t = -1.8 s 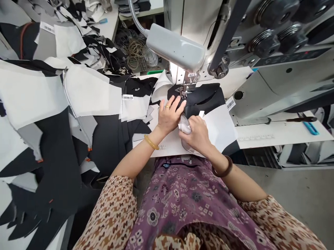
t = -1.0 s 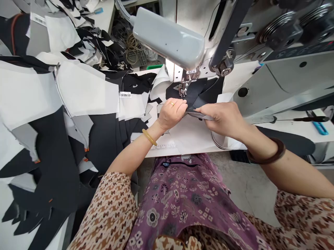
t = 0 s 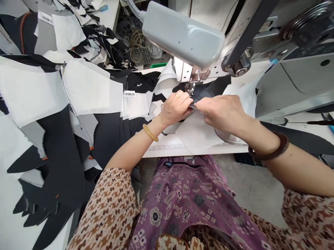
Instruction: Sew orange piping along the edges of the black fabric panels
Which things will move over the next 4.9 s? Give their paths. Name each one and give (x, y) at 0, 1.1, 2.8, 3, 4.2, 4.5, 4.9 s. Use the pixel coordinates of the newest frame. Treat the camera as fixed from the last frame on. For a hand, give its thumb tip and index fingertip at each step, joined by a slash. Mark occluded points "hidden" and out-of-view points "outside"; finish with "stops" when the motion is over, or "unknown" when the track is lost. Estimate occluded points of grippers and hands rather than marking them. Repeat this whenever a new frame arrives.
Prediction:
black and white panel with orange piping: (219, 96) (220, 96) (214, 97) (219, 99) (216, 101) (212, 97) (213, 89)
left hand: (192, 106)/(189, 105) (184, 103)/(188, 102) (194, 110)/(190, 108) (190, 109)/(195, 107) (187, 106)/(191, 105) (188, 104)/(191, 101) (190, 102)/(188, 103)
right hand: (210, 110)/(204, 113) (200, 107)/(199, 114) (213, 110)/(213, 110) (213, 121)/(212, 121) (212, 119)/(212, 126) (218, 112)/(214, 116) (213, 106)/(209, 108)

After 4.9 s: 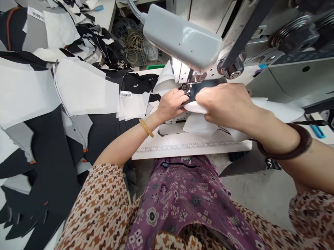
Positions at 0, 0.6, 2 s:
black and white panel with orange piping: (209, 90) (212, 101) (208, 105)
right hand: (209, 106)/(206, 108) (204, 114)/(205, 121) (196, 116)/(195, 123)

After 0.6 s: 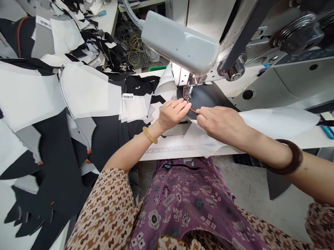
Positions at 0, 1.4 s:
right hand: (206, 116)/(206, 123) (197, 118)/(197, 125)

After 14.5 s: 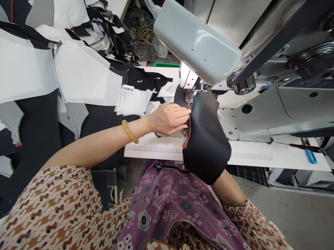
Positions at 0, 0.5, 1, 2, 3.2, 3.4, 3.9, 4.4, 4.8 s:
black and white panel with orange piping: (205, 128) (203, 128) (203, 132) (203, 127) (206, 115) (204, 113) (206, 108) stops
left hand: (186, 128)/(188, 121) (182, 121)/(189, 113) (185, 118)/(190, 110) (177, 112)/(189, 109) (185, 114)/(189, 114) (185, 111)/(188, 112) (178, 120)/(181, 121) (159, 138)/(163, 136) (131, 135)/(135, 133)

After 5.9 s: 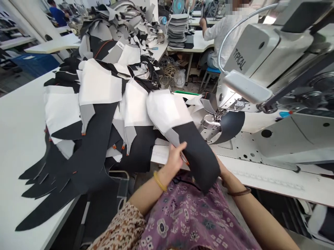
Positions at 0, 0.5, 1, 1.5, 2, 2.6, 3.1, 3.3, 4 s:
black and white panel with orange piping: (180, 128) (212, 169) (209, 165) (209, 165) (211, 150) (216, 149) (227, 147) stops
left hand: (184, 141)/(182, 136) (175, 138)/(172, 137) (193, 141)/(189, 145) (202, 142)/(196, 140) (207, 115)/(211, 110) (207, 127)/(213, 125) (214, 131)/(218, 125) (216, 130)/(220, 124) (213, 133)/(219, 127)
right hand: (205, 151)/(198, 146) (257, 214)/(257, 214) (211, 152)/(207, 145) (204, 141)/(204, 140) (210, 124)/(215, 130) (222, 125)/(222, 133) (226, 115)/(225, 116) (225, 114)/(225, 113) (224, 113)/(223, 111)

